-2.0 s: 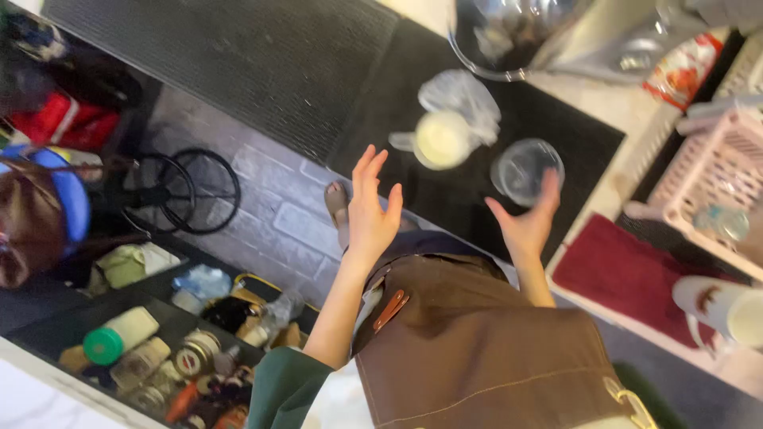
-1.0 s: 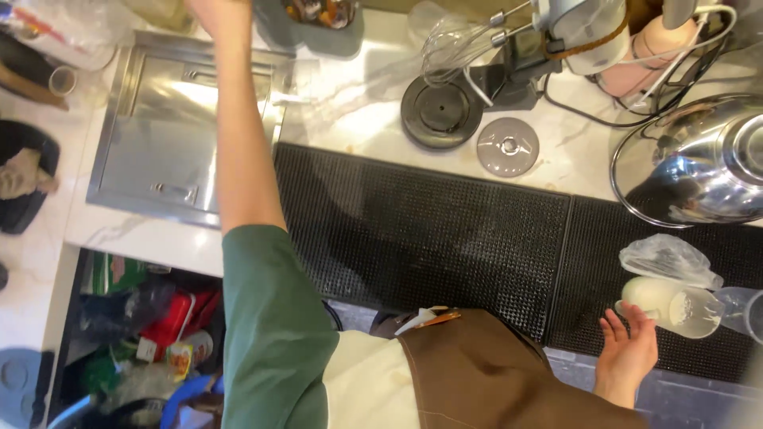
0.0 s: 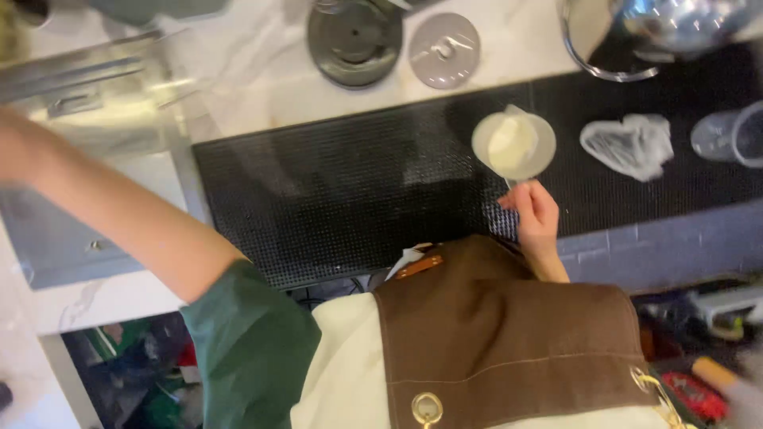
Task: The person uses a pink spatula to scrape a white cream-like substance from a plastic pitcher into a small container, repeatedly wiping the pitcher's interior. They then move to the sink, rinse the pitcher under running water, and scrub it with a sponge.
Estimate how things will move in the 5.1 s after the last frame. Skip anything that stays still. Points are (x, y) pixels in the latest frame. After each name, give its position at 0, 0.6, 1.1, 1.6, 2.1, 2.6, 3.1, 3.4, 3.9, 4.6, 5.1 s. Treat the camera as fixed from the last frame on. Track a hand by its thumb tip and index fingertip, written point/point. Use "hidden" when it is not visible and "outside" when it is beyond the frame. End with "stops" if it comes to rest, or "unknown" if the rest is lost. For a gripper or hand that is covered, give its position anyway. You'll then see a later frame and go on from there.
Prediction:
translucent plastic pitcher: (513, 144) (552, 169) (621, 185) (676, 163) (668, 140) (660, 145) (656, 152) (654, 151) (723, 135) (728, 109) (744, 100)
pink spatula: hidden (439, 175) (603, 172) (679, 134) (616, 135) (618, 183) (623, 151) (623, 191) (698, 137) hidden hidden
left hand: outside/(9, 167) (444, 255)/(456, 226) (532, 167)/(561, 152) (593, 131)/(595, 124) (553, 174)/(554, 166) (593, 197)/(569, 194) (592, 160)/(614, 176) (598, 204)/(603, 194) (623, 181)/(639, 143) (682, 126)/(666, 126) outside
right hand: (519, 189)/(510, 202) (550, 208)/(568, 220) (632, 227)/(702, 235) (684, 206)/outside (654, 189)/(736, 201) (621, 201)/(672, 223) (612, 205)/(654, 231) (619, 205)/(653, 227) (702, 183)/(728, 192) (717, 177)/(752, 190) outside

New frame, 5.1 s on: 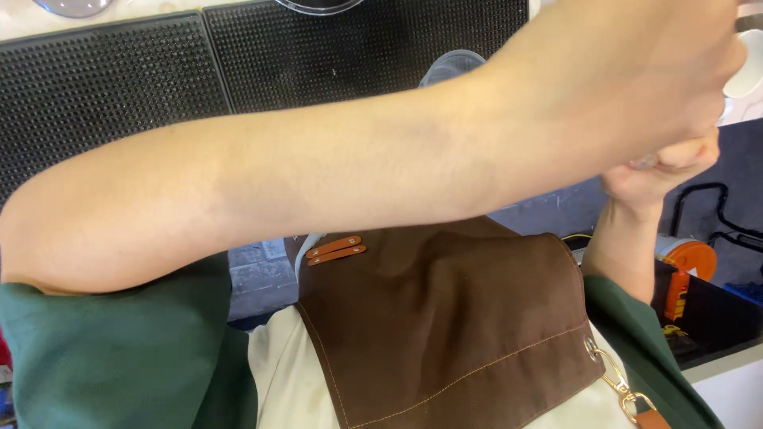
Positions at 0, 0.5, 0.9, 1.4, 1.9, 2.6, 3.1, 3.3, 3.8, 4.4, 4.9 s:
translucent plastic pitcher: (579, 59) (594, 50) (607, 42) (522, 97) (474, 105) (469, 103) (470, 89) (470, 89) (471, 80) (461, 78) (477, 74)
pink spatula: hidden hidden hidden (465, 107) (426, 160) (442, 154) (454, 122) (448, 117) (445, 119) (428, 110) (432, 95)
left hand: (637, 91)/(631, 97) (636, 83)/(618, 75) (542, 75)/(524, 66) (421, 120)/(415, 117) (405, 165)/(415, 181) (411, 168)/(425, 188) (420, 144)/(424, 171) (417, 137)/(422, 165) (408, 138)/(415, 167) (400, 130)/(407, 160) (387, 131)/(399, 160)
right hand: (602, 129)/(636, 143) (604, 129)/(637, 139) (594, 125)/(640, 140) (516, 139)/(558, 153) (467, 152)/(486, 171) (468, 149)/(494, 174) (471, 142)/(489, 163) (471, 139)/(486, 159) (471, 131)/(457, 133) (460, 134)/(421, 118) (469, 119)/(484, 124)

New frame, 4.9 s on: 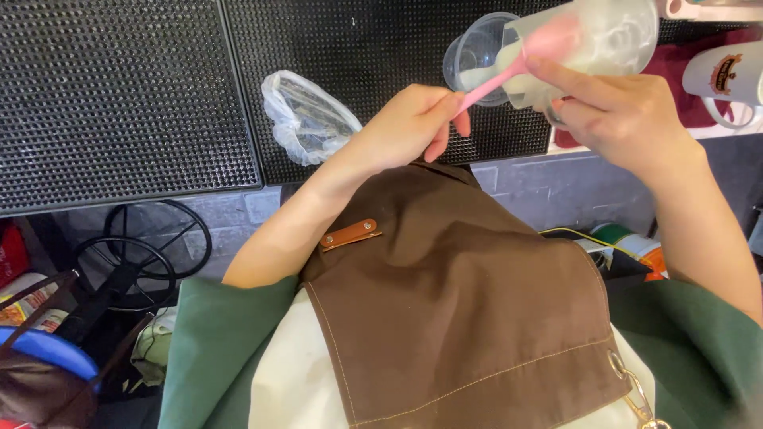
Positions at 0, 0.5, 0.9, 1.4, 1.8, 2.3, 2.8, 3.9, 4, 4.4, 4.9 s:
translucent plastic pitcher: (579, 50) (582, 46) (599, 39) (598, 40) (564, 55) (603, 50) (632, 60) (585, 82) (584, 81) (566, 86) (566, 84)
pink spatula: (520, 66) (512, 99) (497, 82) (505, 84) (529, 79) (483, 83) (473, 71) (469, 87) (469, 84) (486, 82) (516, 112)
left hand: (460, 96)/(461, 132) (476, 127)/(460, 124) (451, 121)/(440, 115) (457, 112)/(453, 123) (489, 97)/(488, 126) (433, 109)/(430, 131) (419, 109)/(414, 104) (414, 120)/(412, 116) (412, 118)/(410, 114) (422, 109)/(426, 129) (447, 129)/(453, 141)
right hand: (554, 99)/(571, 106) (574, 94)/(587, 106) (574, 97)/(618, 108) (569, 100)/(593, 109) (542, 120)/(509, 91) (570, 108)/(564, 106) (590, 108)/(630, 143) (564, 128)/(608, 156) (563, 127)/(605, 155) (551, 130)/(598, 154) (550, 134)/(600, 155)

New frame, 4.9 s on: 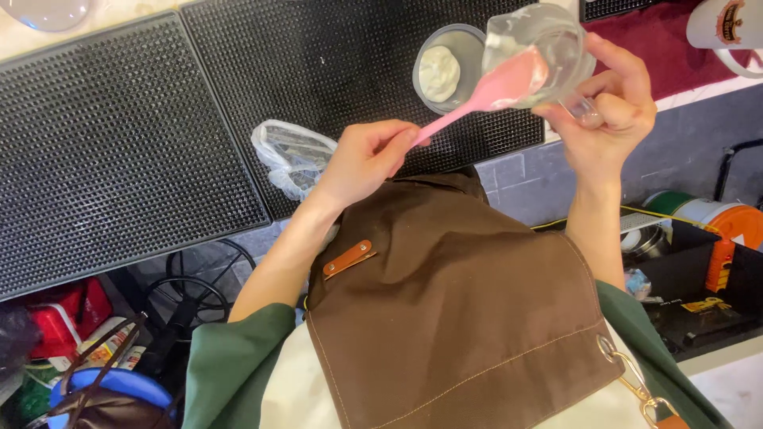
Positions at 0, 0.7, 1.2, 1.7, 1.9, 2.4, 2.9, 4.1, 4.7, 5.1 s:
translucent plastic pitcher: (539, 55) (543, 51) (538, 47) (562, 43) (553, 34) (554, 34) (550, 52) (574, 49) (563, 46) (560, 42)
pink spatula: (479, 101) (473, 106) (478, 102) (454, 101) (476, 101) (463, 103) (458, 92) (435, 80) (499, 113) (495, 95)
left hand: (411, 134)/(424, 143) (404, 148)/(417, 150) (408, 153)/(412, 123) (389, 141)/(396, 116) (412, 141)/(425, 114) (390, 152)/(421, 122) (384, 144)/(410, 114) (374, 143)/(385, 120) (441, 147)/(460, 120) (445, 142)/(475, 104)
right hand: (534, 111)/(594, 122) (540, 104)/(601, 115) (535, 102)/(603, 117) (553, 92)/(591, 107) (556, 83)/(568, 96) (555, 85)/(571, 101) (541, 107)/(586, 107) (571, 96)/(633, 99) (568, 94)/(628, 111) (554, 99)/(608, 119)

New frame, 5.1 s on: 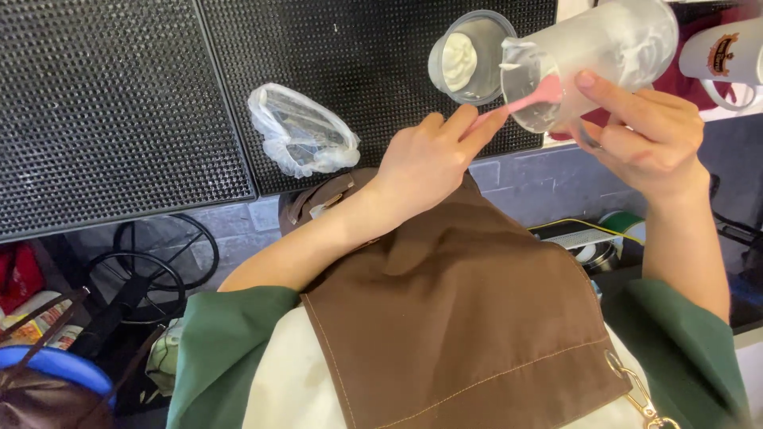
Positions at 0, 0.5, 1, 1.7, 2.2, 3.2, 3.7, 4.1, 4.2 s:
translucent plastic pitcher: (587, 62) (597, 52) (631, 50) (606, 68) (595, 78) (570, 87) (549, 100) (577, 87) (573, 86)
pink spatula: (522, 102) (522, 78) (497, 78) (468, 74) (467, 78) (454, 80) (504, 113) (444, 111) (466, 107)
left hand: (464, 142)/(502, 108) (459, 121)/(487, 88) (426, 136)/(456, 102) (402, 132)/(424, 100) (400, 134)/(421, 104) (398, 129)/(408, 104) (432, 144)/(451, 126) (379, 147)/(398, 130) (397, 144)/(415, 127)
right hand: (570, 116)/(622, 139) (587, 98)/(636, 132) (611, 95)/(672, 123) (591, 116)/(650, 131) (576, 124)/(631, 134) (553, 132)/(610, 147) (548, 145)/(593, 148) (573, 135)/(622, 140) (570, 134)/(621, 142)

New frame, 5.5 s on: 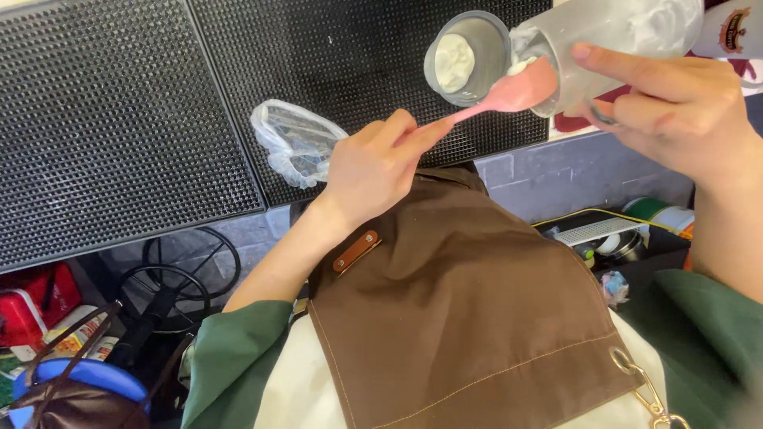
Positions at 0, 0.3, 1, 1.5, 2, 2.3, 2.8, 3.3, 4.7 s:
translucent plastic pitcher: (606, 45) (605, 48) (611, 58) (599, 59) (568, 66) (564, 72) (555, 73) (582, 62) (605, 62)
pink spatula: (495, 101) (484, 91) (454, 85) (452, 87) (435, 84) (439, 81) (487, 99) (431, 93) (462, 82)
left hand: (414, 152)/(451, 120) (406, 142)/(441, 112) (388, 137)/(407, 111) (386, 135)/(406, 109) (378, 127)/(390, 107) (382, 124)/(395, 107) (416, 134)/(435, 116) (369, 143)/(387, 116) (388, 124)/(410, 101)
right hand: (591, 103)/(627, 110) (594, 98)/(652, 113) (626, 102)/(690, 108) (598, 99)/(660, 111) (567, 109)/(628, 113) (572, 113)/(636, 118) (575, 117)/(626, 120) (588, 113)/(645, 111) (610, 96)/(680, 118)

